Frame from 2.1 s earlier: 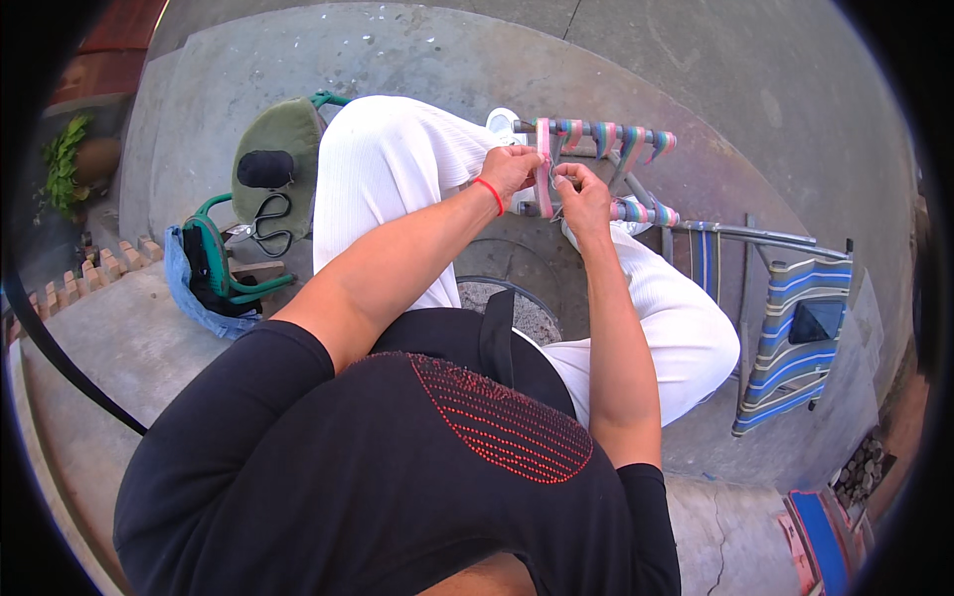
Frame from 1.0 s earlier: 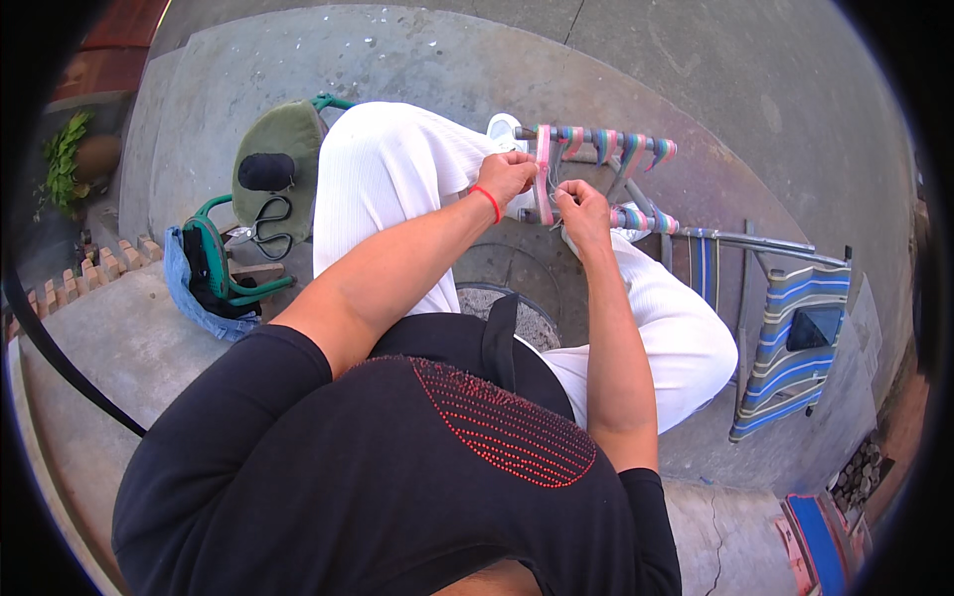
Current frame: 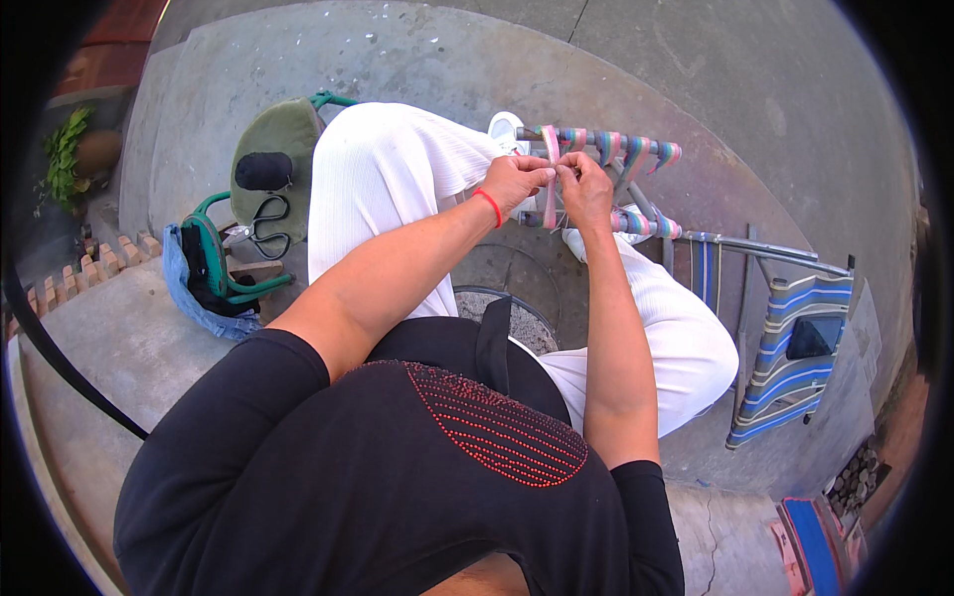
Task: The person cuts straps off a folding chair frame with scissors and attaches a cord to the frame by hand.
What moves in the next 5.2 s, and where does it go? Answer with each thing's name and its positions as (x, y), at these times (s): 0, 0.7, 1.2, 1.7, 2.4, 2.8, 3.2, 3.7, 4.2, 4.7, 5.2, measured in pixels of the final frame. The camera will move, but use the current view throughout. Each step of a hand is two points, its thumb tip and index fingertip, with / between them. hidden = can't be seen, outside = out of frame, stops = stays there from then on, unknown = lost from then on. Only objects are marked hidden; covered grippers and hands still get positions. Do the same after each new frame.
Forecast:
thin white cord with needle: (559, 179) (555, 180) (563, 193) (562, 193) (554, 194) (554, 194) (553, 191) (552, 182) (554, 179) (611, 166) (717, 243)
right hand: (558, 167)/(564, 164) (554, 166)/(554, 167) (568, 183)/(566, 177) (569, 185)/(566, 178) (553, 193)/(553, 189) (553, 195)/(552, 192) (549, 189)/(545, 189) (548, 170)/(547, 176) (554, 164)/(554, 171) (732, 166)/(731, 163) (892, 395)/(899, 400)

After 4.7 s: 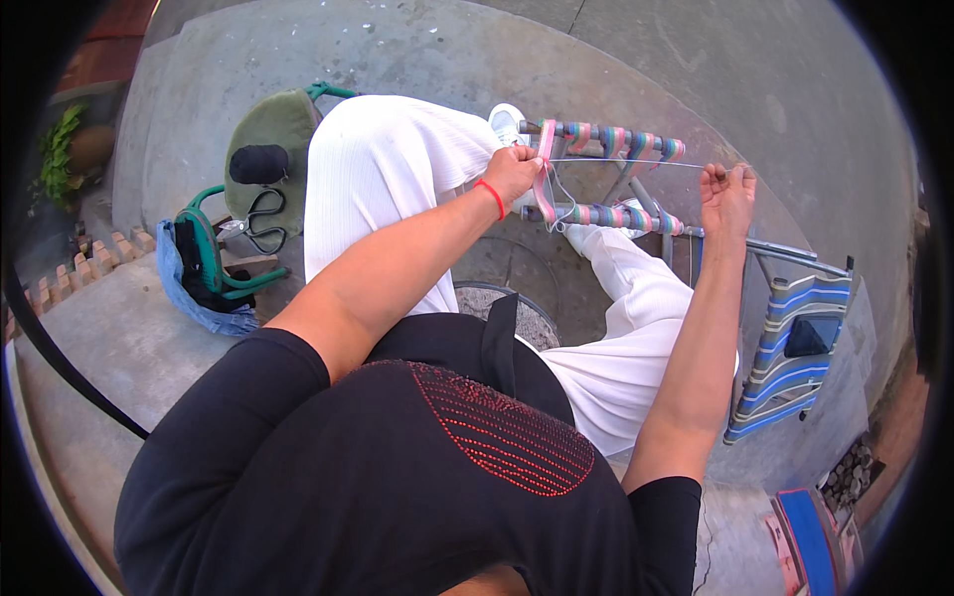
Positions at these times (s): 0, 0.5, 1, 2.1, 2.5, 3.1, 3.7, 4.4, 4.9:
thin white cord with needle: (614, 161) (718, 240) (731, 277) (562, 172) (557, 171) stops
right hand: (736, 165)/(735, 162) (888, 397)/(895, 403) (881, 453)/(886, 453) (580, 178)/(575, 171) (575, 177)/(570, 170) (568, 176)/(563, 171) (571, 175)/(566, 170) (556, 167)/(556, 164) (552, 155)/(557, 151)

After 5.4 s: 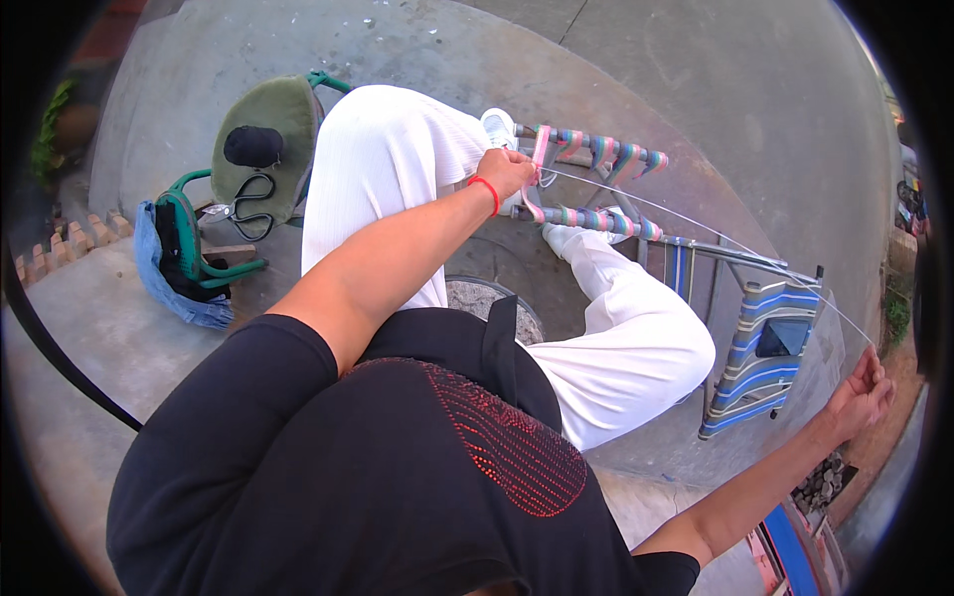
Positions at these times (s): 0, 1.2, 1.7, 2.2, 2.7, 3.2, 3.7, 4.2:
thin white cord with needle: (715, 232) (543, 185) (538, 185) (539, 183) (550, 169) (549, 176) (568, 163) (697, 259)
right hand: (885, 385)/(881, 382) (547, 193)/(543, 179) (546, 195)/(541, 181) (543, 192)/(540, 181) (561, 167)/(564, 167) (545, 170)/(544, 175) (610, 148)/(607, 148) (830, 388)/(840, 392)

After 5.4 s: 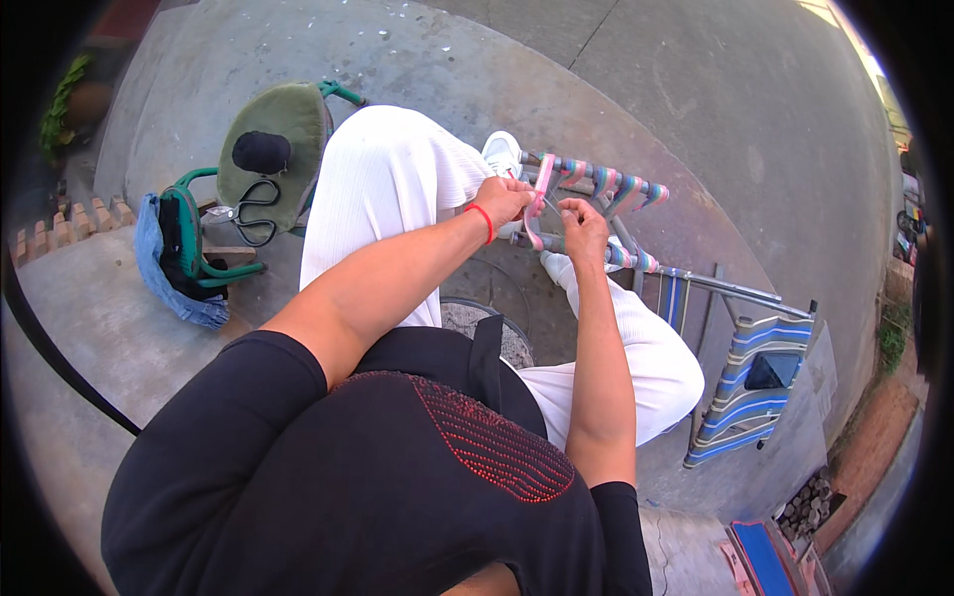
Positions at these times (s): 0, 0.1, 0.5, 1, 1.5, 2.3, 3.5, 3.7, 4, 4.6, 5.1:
thin white cord with needle: (553, 206) (549, 205) (547, 207) (549, 207) (549, 204) (550, 206) (671, 224) (710, 285) (703, 326) (551, 210) (543, 210)
right hand: (564, 212)/(562, 204) (558, 210)/(557, 203) (553, 211)/(551, 206) (555, 211)/(554, 204) (555, 207)/(554, 200) (546, 205)/(544, 198) (825, 299)/(835, 297) (862, 436)/(864, 437) (832, 516)/(832, 520) (564, 217)/(560, 206) (549, 222)/(545, 211)

